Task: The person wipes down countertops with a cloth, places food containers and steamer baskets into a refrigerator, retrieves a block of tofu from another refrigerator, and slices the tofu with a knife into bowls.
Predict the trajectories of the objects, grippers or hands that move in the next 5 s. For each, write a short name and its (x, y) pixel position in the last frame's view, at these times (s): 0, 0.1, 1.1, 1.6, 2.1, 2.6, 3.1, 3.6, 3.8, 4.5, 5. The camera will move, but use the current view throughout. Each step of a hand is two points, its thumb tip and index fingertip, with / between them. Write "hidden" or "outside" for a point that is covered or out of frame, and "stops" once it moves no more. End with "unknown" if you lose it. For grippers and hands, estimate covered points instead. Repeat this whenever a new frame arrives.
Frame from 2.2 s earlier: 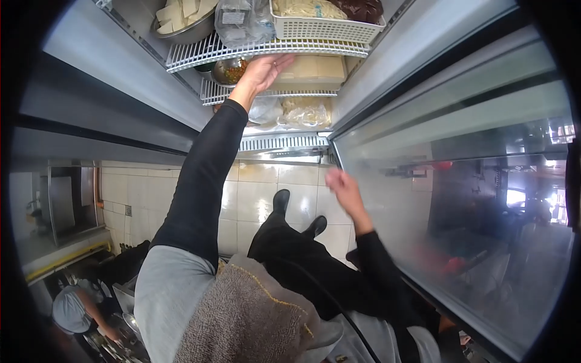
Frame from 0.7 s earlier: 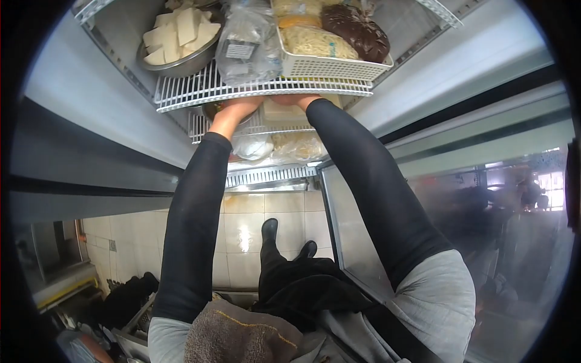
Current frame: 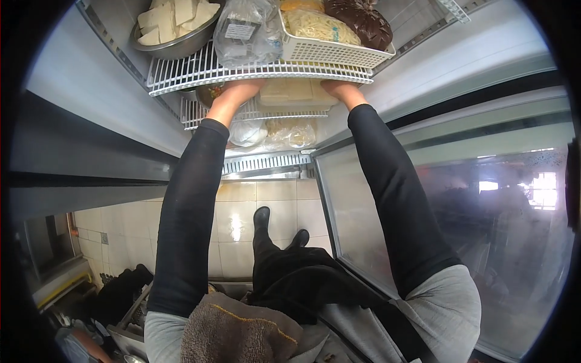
white tofu block: hidden hidden hidden (327, 88) (332, 190) (352, 250) (366, 300) (374, 337) (393, 341) (393, 300) (378, 295)
glass refrigerator door: (472, 213) (472, 213) (472, 213) (472, 213) (472, 213) (522, 301) (509, 332) (509, 327) outside (345, 169) (331, 80)
left hand: (266, 71)/(264, 62) (267, 71)/(263, 63) (269, 70)/(266, 63) (285, 75)/(282, 67) (288, 101)/(290, 107) (462, 357)/(487, 345) unknown
right hand: (324, 75)/(323, 64) (321, 75)/(319, 63) (313, 71)/(317, 58) (329, 73)/(334, 66) (335, 185)/(331, 179) unknown

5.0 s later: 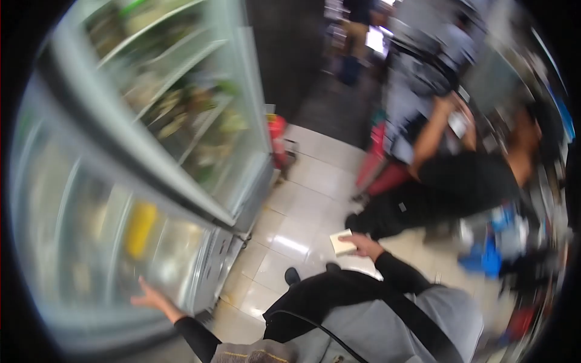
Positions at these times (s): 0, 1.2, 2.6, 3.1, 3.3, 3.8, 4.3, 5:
white tofu block: (343, 241) (481, 286) (523, 295) (531, 306) (534, 308) (534, 300) (535, 297) (540, 306)
left hand: (141, 278)/(131, 300) (489, 277)/(483, 287) (526, 293)/(523, 295) (534, 304)/(531, 306) (536, 305)/(534, 307) (537, 298)/(535, 300) (537, 295)/(535, 298) (542, 305)/(540, 307)
right hand: (341, 238)/(339, 239) (493, 294)/(484, 299) unknown

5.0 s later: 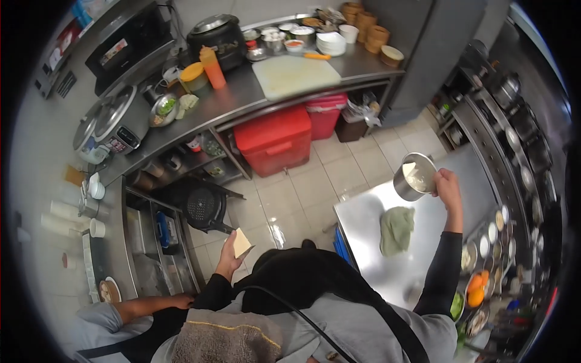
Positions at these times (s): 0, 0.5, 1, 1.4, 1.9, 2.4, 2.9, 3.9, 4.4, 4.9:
white tofu block: (241, 243) (225, 162) (236, 100) (245, 105) (240, 95) (235, 100) (229, 98) (236, 95) stops
deep steel bowl: (416, 176) (301, 74) (282, 61) stops
small bunch of tofu slices: (413, 174) (299, 75) (280, 61) (276, 59) (277, 63) (278, 64) (271, 44) (258, 55) stops
white tofu slice: hidden hidden hidden hidden hidden hidden (275, 52) (279, 63) (276, 50) (258, 55)
left hand: (233, 232)/(240, 233) (216, 154)/(224, 156) (227, 95)/(234, 96) (233, 100)/(240, 102) (229, 91)/(236, 93) (224, 96)/(232, 97) (218, 96)/(226, 96) (225, 91)/(232, 92) stops
right hand: (436, 174)/(433, 181) (316, 71)/(317, 76) (290, 59)/(292, 62) (279, 53)/(280, 54) (280, 61)/(278, 56) (281, 61)/(277, 60) (273, 43)/(269, 39) (283, 59)/(279, 61) (277, 46)/(273, 45) (265, 42)/(264, 42)

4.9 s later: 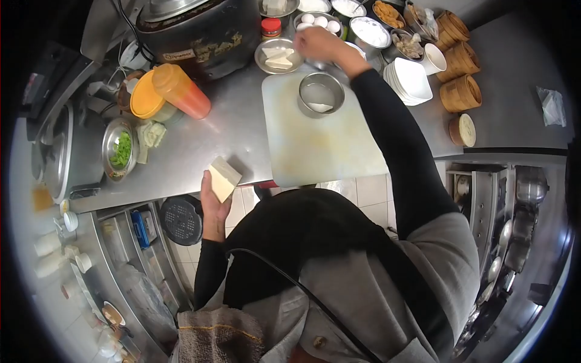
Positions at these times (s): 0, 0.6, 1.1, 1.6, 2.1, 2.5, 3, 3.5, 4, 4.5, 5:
white tofu block: (223, 179) (219, 174) (222, 176) (225, 176) (216, 177) (226, 150) (317, 91) (322, 78) (325, 81) (332, 85) (323, 85)
knife with orange handle: (320, 66) (320, 66) (320, 66) (320, 66) (320, 66) (350, 87) (416, 133) (381, 132) (373, 130) (364, 138) (360, 142)
thin triangular tofu slice: (320, 107) (308, 98) (310, 95) (315, 67) (279, 55) (279, 55) hidden hidden hidden hidden hidden
left hand: (206, 173)/(219, 166) (204, 165)/(217, 160) (207, 168)/(218, 161) (205, 168)/(219, 162) (192, 168)/(215, 161) (198, 140)/(225, 134) (285, 75)/(316, 76) (294, 44)/(326, 55) (298, 46)/(328, 58) (295, 48)/(334, 62) (293, 61)/(328, 68)
right hand: (300, 53)/(297, 48) (316, 103)/(315, 100) (313, 104)/(309, 93) (313, 77)/(317, 67) (331, 57)/(335, 54) (373, 114)/(373, 102) (429, 159)/(413, 154) (412, 178)/(399, 166) (401, 178)/(390, 163) (384, 168)/(375, 156) (379, 162)/(373, 164)

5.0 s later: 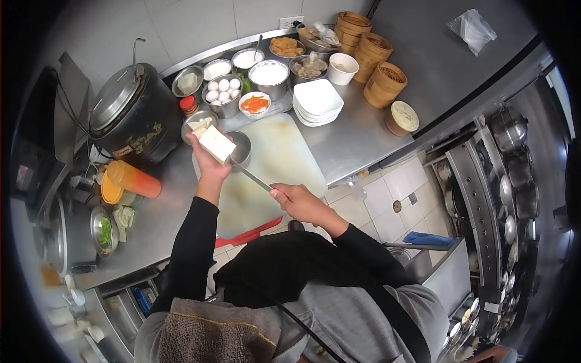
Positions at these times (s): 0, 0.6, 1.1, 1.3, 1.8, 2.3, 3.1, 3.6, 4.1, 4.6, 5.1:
white tofu block: (217, 144) (214, 138) (221, 139) (222, 139) (225, 136) (227, 138) (228, 145) (213, 185) (225, 145) (226, 145) (230, 144)
knife with orange handle: (256, 180) (258, 155) (242, 165) (240, 164) (249, 169) (249, 169) (276, 151) (279, 164) (248, 163) (250, 168) (259, 178)
left hand: (187, 135)/(217, 128) (183, 143)/(203, 128) (204, 144)/(209, 133) (205, 144)/(209, 133) (207, 141)/(213, 132) (206, 143)/(217, 133) (220, 151)/(226, 141) (211, 187)/(212, 177) (222, 151)/(220, 139) (222, 152)/(221, 139) (227, 147)/(230, 142)
right hand: (273, 191)/(277, 195) (280, 177)/(271, 178) (266, 188)/(264, 189) (263, 190)/(262, 190) (258, 185)/(258, 178) (257, 183)/(257, 182) (293, 177)/(287, 172) (301, 193)/(298, 186) (271, 186)/(274, 181) (267, 186)/(266, 182) (268, 181)/(266, 188)

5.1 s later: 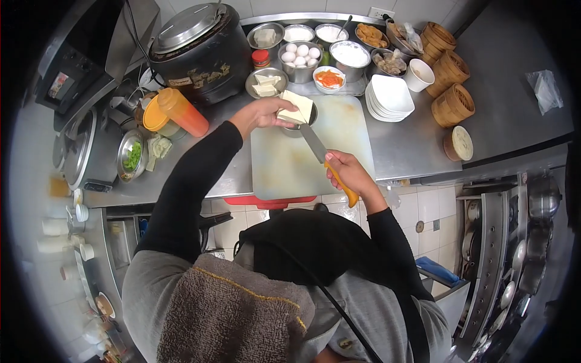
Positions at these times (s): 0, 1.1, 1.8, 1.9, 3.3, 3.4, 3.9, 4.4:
knife with orange handle: (318, 150) (354, 136) (344, 132) (344, 132) stops
left hand: (295, 109)/(298, 105) (270, 100)/(271, 95) (266, 91)/(262, 87) (260, 87)/(256, 78) (268, 96)/(260, 90) (271, 90)/(261, 86) (256, 94)/(247, 93) (255, 88)/(252, 89)
right hand: (328, 155)/(323, 162) (363, 168)/(367, 159) (352, 168)/(358, 153) (352, 168)/(358, 153) (353, 166)/(359, 150) (353, 166)/(359, 149) (352, 167)/(359, 150) (353, 162)/(361, 148)

